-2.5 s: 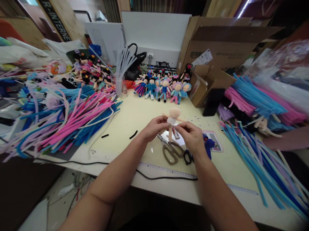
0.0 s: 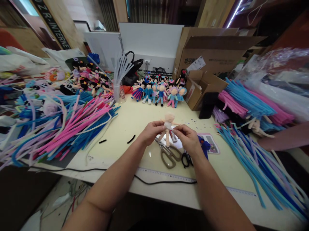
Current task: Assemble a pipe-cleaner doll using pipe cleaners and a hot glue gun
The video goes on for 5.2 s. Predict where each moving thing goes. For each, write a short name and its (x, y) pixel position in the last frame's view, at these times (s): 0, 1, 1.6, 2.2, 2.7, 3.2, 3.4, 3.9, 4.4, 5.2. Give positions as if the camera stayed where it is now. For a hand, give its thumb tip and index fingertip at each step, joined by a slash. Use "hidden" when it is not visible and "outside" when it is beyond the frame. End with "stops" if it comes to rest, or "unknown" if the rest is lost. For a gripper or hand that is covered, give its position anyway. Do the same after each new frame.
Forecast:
peach pipe-cleaner doll with white top: (168, 126) (168, 126) (169, 129) (170, 131) (172, 130) (172, 126) (171, 124) (172, 124) (164, 117) (161, 115)
blue hot glue gun: (205, 146) (205, 146) (205, 146) (205, 146) (205, 146) (205, 146) (205, 146) (205, 146) (205, 146) (210, 133)
left hand: (168, 128)/(170, 126) (167, 128)/(166, 126) (167, 130)/(166, 127) (169, 132)/(167, 130) (170, 128)/(170, 128) (173, 129)/(172, 127) (171, 128)/(170, 126) (171, 128)/(170, 126) (164, 121)/(162, 122) (161, 121)/(159, 121)
right hand: (173, 131)/(174, 132) (173, 132)/(174, 133) (172, 133)/(175, 133) (171, 135)/(175, 136) (172, 133)/(173, 129) (172, 131)/(176, 130) (172, 131)/(174, 131) (175, 130)/(174, 131) (224, 134)/(222, 125) (198, 137)/(197, 133)

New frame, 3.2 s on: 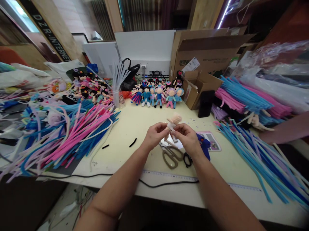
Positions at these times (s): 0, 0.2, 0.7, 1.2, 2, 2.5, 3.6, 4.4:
peach pipe-cleaner doll with white top: (171, 127) (170, 125) (171, 125) (163, 119) (160, 117) (164, 118) stops
blue hot glue gun: (205, 144) (205, 144) (205, 144) (205, 144) (208, 131) (183, 132) stops
left hand: (172, 130)/(171, 128) (170, 128)/(169, 127) (171, 128)/(170, 127) (163, 123)/(162, 124) (160, 122)/(159, 123) (163, 123)/(162, 124) stops
right hand: (172, 132)/(176, 131) (171, 132)/(174, 132) (174, 131)/(174, 132) (221, 130)/(219, 122) (197, 136)/(197, 132) (177, 135)/(181, 137) (176, 135)/(181, 139) (176, 135)/(184, 140)

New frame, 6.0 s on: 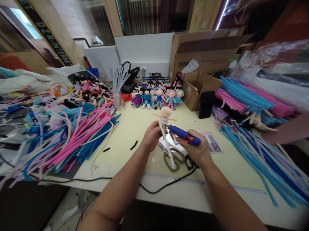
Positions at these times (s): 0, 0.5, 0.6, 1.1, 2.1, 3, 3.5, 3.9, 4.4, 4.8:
peach pipe-cleaner doll with white top: (164, 121) (163, 121) (163, 121) (161, 120) (168, 124) stops
blue hot glue gun: (184, 135) (184, 135) (184, 135) (198, 133) (208, 143) stops
right hand: (178, 137)/(185, 142) (178, 137)/(185, 142) (178, 137)/(185, 142) (191, 136)/(198, 140) (173, 133)/(170, 134) (173, 131)/(172, 132) (174, 130)/(173, 132) (174, 131)/(175, 133) stops

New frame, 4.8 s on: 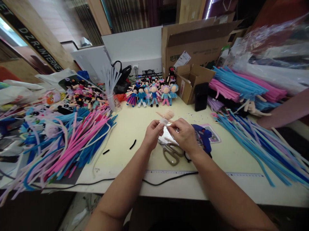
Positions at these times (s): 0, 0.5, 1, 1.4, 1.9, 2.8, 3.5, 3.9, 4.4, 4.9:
right hand: (169, 127)/(171, 131) (167, 127)/(168, 130) (167, 125)/(166, 126) (168, 124)/(167, 126) (168, 124)/(169, 125) (168, 124)/(169, 125) (169, 124)/(167, 124) (168, 124)/(169, 125) (174, 122)/(170, 123) (169, 126)/(170, 130)

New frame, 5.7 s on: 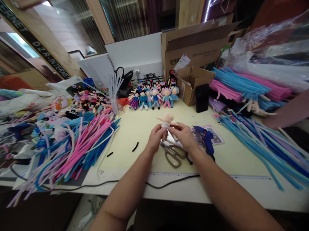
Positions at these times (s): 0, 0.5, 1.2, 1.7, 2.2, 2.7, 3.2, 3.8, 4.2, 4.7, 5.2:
peach pipe-cleaner doll with white top: (165, 126) (167, 126) (170, 124) (172, 124) (169, 126) (166, 128) (155, 124) (153, 123) (140, 122) (137, 121) (141, 120)
left hand: (166, 128)/(167, 130) (169, 132)/(169, 130) (158, 126)/(157, 125) (154, 123)/(153, 131) (169, 130)/(167, 127) (168, 130)/(165, 127) (157, 126)/(155, 124) (154, 124)/(150, 122) (142, 121)/(139, 120) (138, 121)/(136, 121) (143, 121)/(138, 120)
right hand: (168, 127)/(167, 126) (169, 127)/(168, 125) (173, 125)/(173, 125) (173, 126)/(177, 128) (170, 127)/(172, 128) (167, 129)/(167, 128) (165, 133)/(166, 133) (169, 129)/(170, 133) (176, 127)/(180, 137) (201, 51)/(203, 54) (186, 71)/(189, 69)

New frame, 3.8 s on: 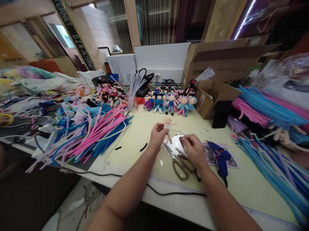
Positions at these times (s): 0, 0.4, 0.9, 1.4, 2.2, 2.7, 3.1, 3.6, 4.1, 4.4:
peach pipe-cleaner doll with white top: (167, 127) (154, 123) (151, 122) (156, 121) (177, 132) (182, 133) (182, 133) stops
left hand: (168, 129)/(165, 126) (157, 123)/(154, 121) (153, 122)/(150, 121) (158, 123)/(153, 121) (179, 134)/(173, 131) (179, 134)/(177, 131) (175, 131)/(175, 133) (182, 136)/(179, 133) stops
right hand: (184, 138)/(184, 141) (196, 137)/(198, 149) (237, 67)/(238, 70) (211, 83)/(215, 82) (180, 135)/(180, 135) (184, 135)/(183, 136) (184, 135)/(183, 135) (181, 137)/(180, 133) stops

